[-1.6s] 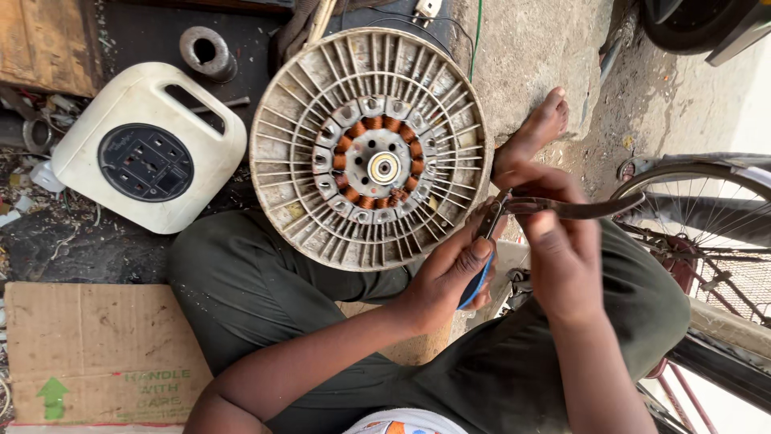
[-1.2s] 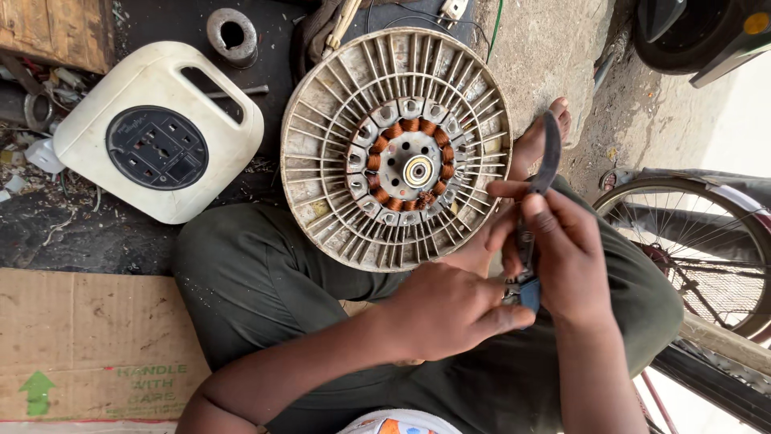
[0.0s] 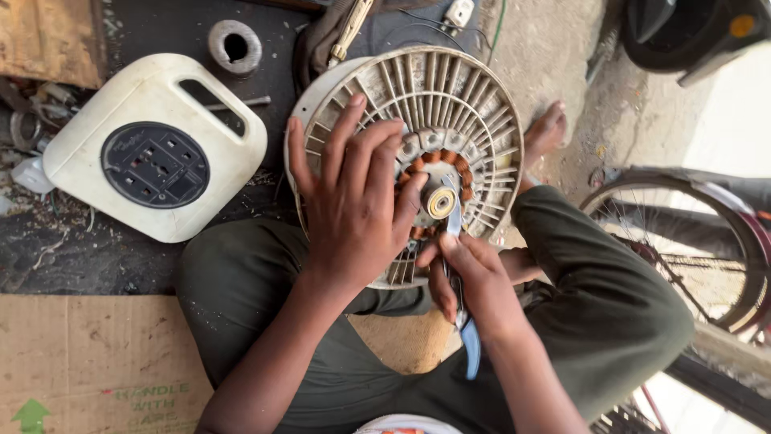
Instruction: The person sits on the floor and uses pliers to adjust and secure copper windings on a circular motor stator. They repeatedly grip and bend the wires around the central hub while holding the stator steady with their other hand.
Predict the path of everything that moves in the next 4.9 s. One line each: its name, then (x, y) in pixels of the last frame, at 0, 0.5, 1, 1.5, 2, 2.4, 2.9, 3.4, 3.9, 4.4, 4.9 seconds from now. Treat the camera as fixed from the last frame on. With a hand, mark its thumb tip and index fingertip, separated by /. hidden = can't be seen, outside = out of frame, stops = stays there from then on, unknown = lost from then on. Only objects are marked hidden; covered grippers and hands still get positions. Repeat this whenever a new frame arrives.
blue-handled pliers: (458, 289) (502, 240) (497, 215) (483, 212) (483, 217) (493, 233) (563, 334) (501, 298) (505, 291) (498, 285) (512, 269)
round fan grille with copper-wound stator: (436, 199) (435, 198) (446, 197) (450, 195) (461, 214) (468, 214) (569, 265) stops
left hand: (414, 168)/(388, 137) (414, 166)/(390, 136) (422, 169)/(396, 141) (428, 162)/(404, 138) (438, 173)/(410, 144) (457, 188)/(425, 149) (533, 339)/(523, 313) (464, 300)/(464, 285) (492, 312)/(479, 293) (488, 307)/(481, 285) (463, 296)/(467, 278)
right hand: (449, 246)/(423, 274) (501, 257)/(506, 254) (528, 232)/(511, 207) (511, 227)/(494, 214) (507, 219)/(496, 219) (531, 245)/(527, 244) (567, 359)/(565, 332) (540, 350)/(535, 323) (534, 316)/(542, 295) (511, 317)/(515, 299) (571, 308)/(572, 287)

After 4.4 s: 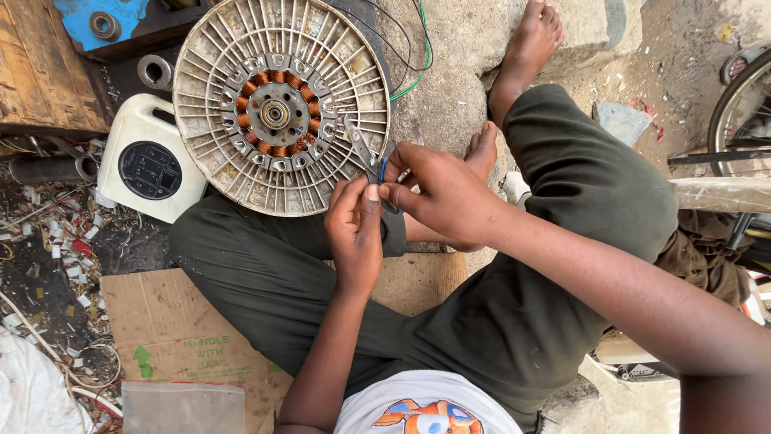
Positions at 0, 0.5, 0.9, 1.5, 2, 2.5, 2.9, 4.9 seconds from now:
blue-handled pliers: (372, 169) (363, 147) (353, 146) hidden hidden (302, 98) (342, 111) hidden
left hand: (372, 190)/(378, 179) (360, 191)/(376, 179) (362, 195)/(371, 180) (362, 193)/(366, 176) (370, 171)/(370, 157) (346, 164)/(351, 150) (362, 165)/(359, 157) (518, 232)/(516, 229)
right hand: (388, 190)/(396, 176) (392, 153)/(391, 136) (365, 154)/(369, 136) (338, 151)/(350, 138) (358, 141)/(359, 117) (316, 146)/(350, 129) (355, 60)/(382, 42) (509, 21)/outside

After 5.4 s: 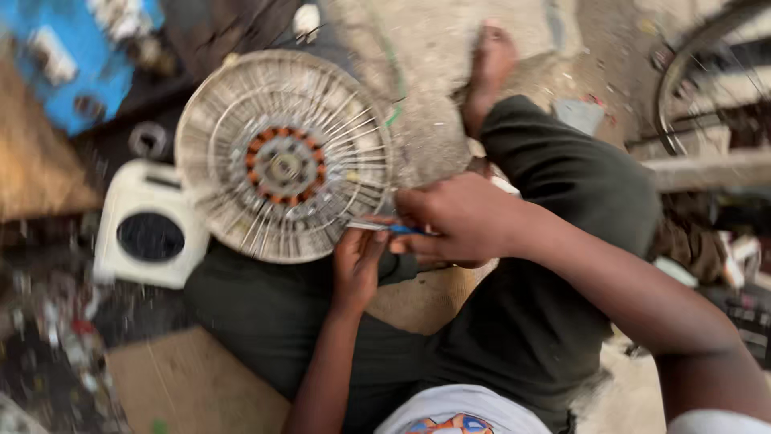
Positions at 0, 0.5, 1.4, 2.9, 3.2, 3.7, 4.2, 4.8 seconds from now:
blue-handled pliers: (388, 225) (374, 197) (355, 202) (366, 177) (375, 180) (363, 184) (377, 172) (368, 169)
round fan grille with copper-wound stator: (284, 168) (284, 168) (298, 165) (304, 135) (307, 132) (308, 135) (315, 160) (282, 163)
left hand: (380, 232)/(389, 222) (345, 229)/(353, 218) (222, 83)/(196, 68) (269, 114)/(220, 103) (268, 115)/(215, 103) (259, 116)/(218, 111) (251, 114)/(224, 114) (211, 123)/(212, 124)
right hand: (399, 252)/(418, 222) (418, 239)/(386, 201) (379, 238)/(351, 222) (373, 162)/(378, 180) (369, 181)/(381, 190) (359, 210)/(378, 215) (381, 196)/(395, 195) (376, 194)/(380, 174)

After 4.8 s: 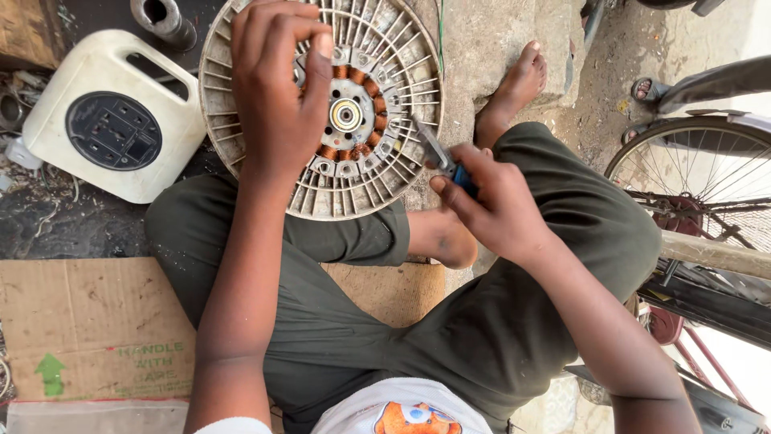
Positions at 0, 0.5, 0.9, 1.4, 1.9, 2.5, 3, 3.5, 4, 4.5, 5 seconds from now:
blue-handled pliers: (440, 157) (413, 162) (409, 160) (403, 163) (406, 155) (394, 143) (393, 139) (391, 142) (394, 144) (392, 153) (400, 146)
round fan grille with copper-wound stator: (346, 115) (347, 110) (344, 108) (338, 111) (337, 112) (332, 111) (330, 109) (335, 107) (335, 110) (332, 107) (331, 104)
left hand: (324, 38)/(320, 40) (319, 38)/(315, 40) (318, 34)/(316, 41) (317, 37)/(313, 39) (318, 38)/(314, 41) (325, 38)/(315, 37) (324, 35)/(312, 39) (336, 36)/(316, 45) (340, 42)/(316, 46) (330, 35)/(316, 45) (319, 30)/(304, 40)
right hand: (440, 184)/(448, 166) (421, 186)/(431, 172) (419, 179)/(422, 165) (419, 177)/(423, 175) (427, 162)/(431, 173) (405, 151)/(422, 151) (412, 154)/(432, 141) (408, 163)/(432, 158) (403, 157)/(432, 157) (379, 167)/(415, 139) (387, 171)/(408, 144)

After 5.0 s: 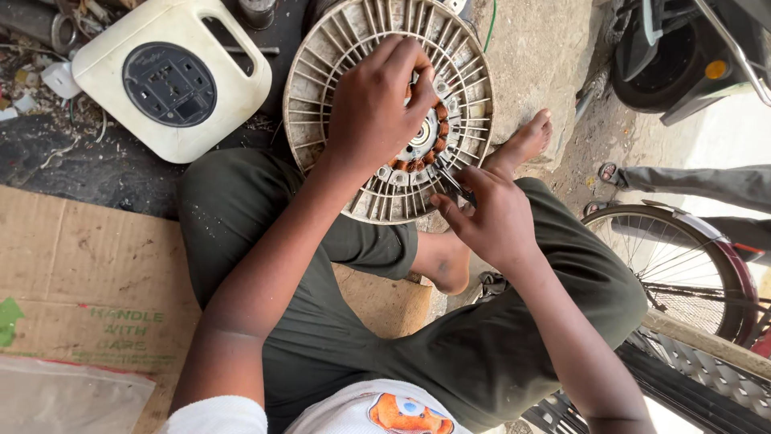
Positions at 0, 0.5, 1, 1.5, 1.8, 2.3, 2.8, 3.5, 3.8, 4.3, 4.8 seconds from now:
blue-handled pliers: (453, 182) (453, 177) (456, 175) (461, 176) (454, 175) (452, 186) (449, 191) (453, 193) (451, 196) (448, 197) (444, 200)
left hand: (430, 71)/(416, 75) (428, 69)/(417, 76) (425, 71)/(414, 72) (425, 68)/(414, 69) (425, 70)/(413, 75) (422, 77)/(410, 82) (423, 76)/(412, 84) (422, 78)/(414, 84) (422, 75)/(413, 81) (424, 79)/(415, 83) (424, 89)/(418, 88)
right hand: (437, 200)/(459, 182) (458, 193)/(466, 187) (446, 195)/(461, 181) (447, 188)/(470, 185) (445, 190)/(471, 185) (463, 202)/(470, 191) (464, 206)/(465, 190) (448, 211)/(456, 193) (438, 218)/(449, 198) (437, 215)/(451, 205) (450, 218)/(465, 218)

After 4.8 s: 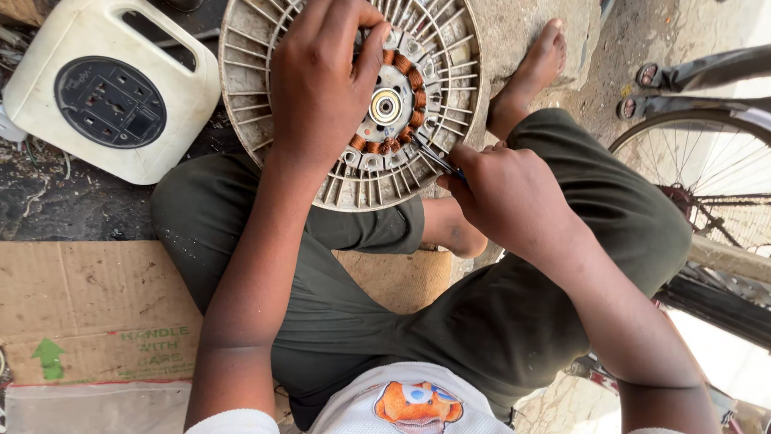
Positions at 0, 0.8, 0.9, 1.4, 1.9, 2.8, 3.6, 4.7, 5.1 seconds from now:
blue-handled pliers: (437, 160) (438, 155) (438, 155) (435, 165) (425, 155) (428, 146) hidden (430, 153) (427, 151)
round fan grille with copper-wound stator: (385, 106) (382, 106) (381, 107) (381, 115) (376, 106) (324, 68) (363, 80) (365, 91) (372, 93)
left hand: (378, 28)/(368, 29) (380, 25)/(362, 34) (379, 25)/(361, 33) (381, 31)/(363, 34) (383, 27)/(365, 33) outside (361, 119)/(358, 100) (384, 147)/(378, 141) (377, 142)/(374, 117)
right hand: (446, 181)/(465, 178) (425, 184)/(450, 173) (421, 183)/(445, 169) (417, 176)/(449, 170) (417, 180)/(447, 179) (429, 183)/(432, 159) (441, 185)/(432, 144) (446, 179)/(434, 152) (446, 172)/(437, 147)

